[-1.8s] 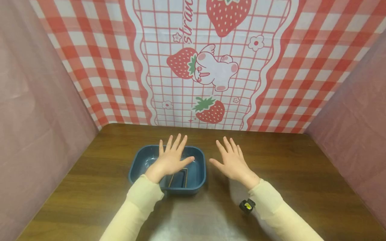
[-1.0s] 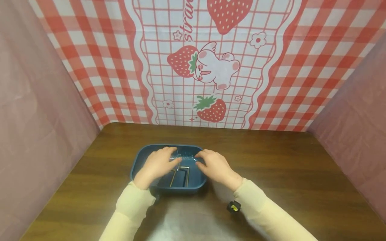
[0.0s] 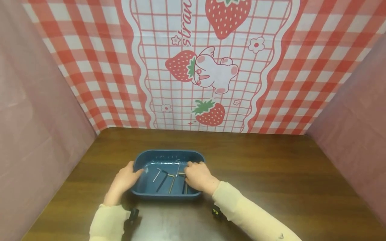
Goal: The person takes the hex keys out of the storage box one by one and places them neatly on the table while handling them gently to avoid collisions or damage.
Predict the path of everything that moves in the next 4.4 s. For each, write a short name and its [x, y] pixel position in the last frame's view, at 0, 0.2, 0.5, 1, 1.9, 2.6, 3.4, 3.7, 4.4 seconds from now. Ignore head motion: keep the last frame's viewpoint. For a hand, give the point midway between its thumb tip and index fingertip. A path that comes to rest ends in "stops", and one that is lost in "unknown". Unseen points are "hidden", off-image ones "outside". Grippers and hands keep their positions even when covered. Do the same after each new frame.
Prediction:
large brassy-silver hex key: [187, 184] [187, 184] [190, 185] [191, 186] [190, 186] [192, 175] [192, 167] [193, 171] [197, 169]
right hand: [190, 175] [191, 175] [192, 175] [195, 174] [190, 172] [191, 168] [194, 166] [195, 164] [200, 158]

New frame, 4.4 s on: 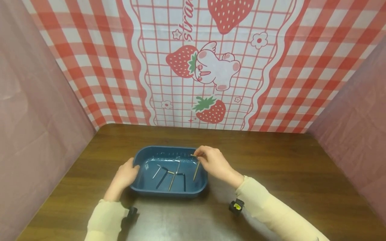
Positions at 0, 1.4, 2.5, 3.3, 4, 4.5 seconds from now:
large brassy-silver hex key: [197, 167] [222, 167] [220, 178] stops
right hand: [200, 155] [219, 153] [219, 165] [218, 167] stops

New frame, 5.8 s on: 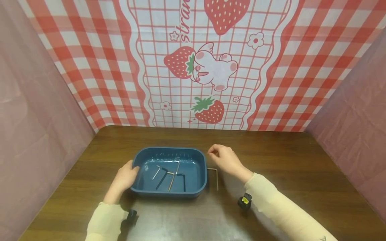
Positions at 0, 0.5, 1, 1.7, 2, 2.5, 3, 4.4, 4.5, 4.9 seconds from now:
black hex key: [184, 181] [184, 181] [184, 181] [184, 181] [184, 182] [185, 183] [183, 178] [182, 171] [183, 170] [185, 175]
right hand: [212, 153] [201, 154] [191, 161] [186, 170] [186, 173] [188, 175] [189, 174] [185, 170] [185, 169] [186, 167]

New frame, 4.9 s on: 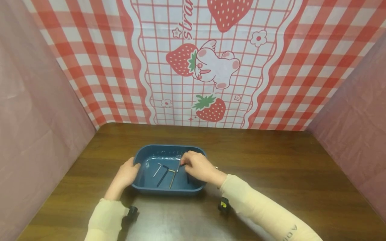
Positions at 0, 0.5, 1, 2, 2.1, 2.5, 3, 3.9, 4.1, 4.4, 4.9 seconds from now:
black hex key: [186, 173] [189, 168] [193, 165] [214, 160] [216, 160] [222, 165] [226, 173] [226, 177] stops
right hand: [187, 164] [191, 161] [195, 157] [212, 150] [214, 150] [220, 157] [223, 164] [223, 167] stops

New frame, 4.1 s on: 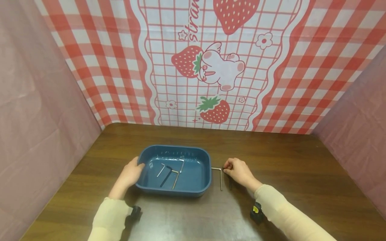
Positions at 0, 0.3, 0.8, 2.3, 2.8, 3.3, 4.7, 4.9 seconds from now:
small silver hex key: [182, 165] [182, 165] [182, 165] [182, 165] [182, 165] [182, 165] [183, 172] [184, 174]
right hand: [227, 169] [227, 169] [227, 169] [210, 151] [198, 145] [187, 149] [187, 164] [188, 164]

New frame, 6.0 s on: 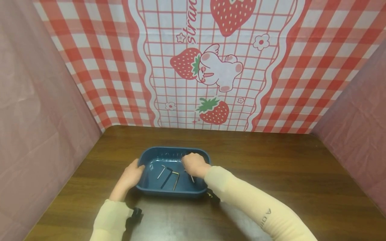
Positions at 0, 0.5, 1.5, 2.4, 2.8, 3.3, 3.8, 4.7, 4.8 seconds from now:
small silver hex key: [192, 178] [194, 175] [188, 168] [190, 166] [192, 165] [196, 158] [202, 159] [213, 163] [215, 163]
right hand: [190, 167] [191, 165] [190, 167] [193, 165] [195, 165] [199, 158] [204, 155] [213, 154] [215, 154]

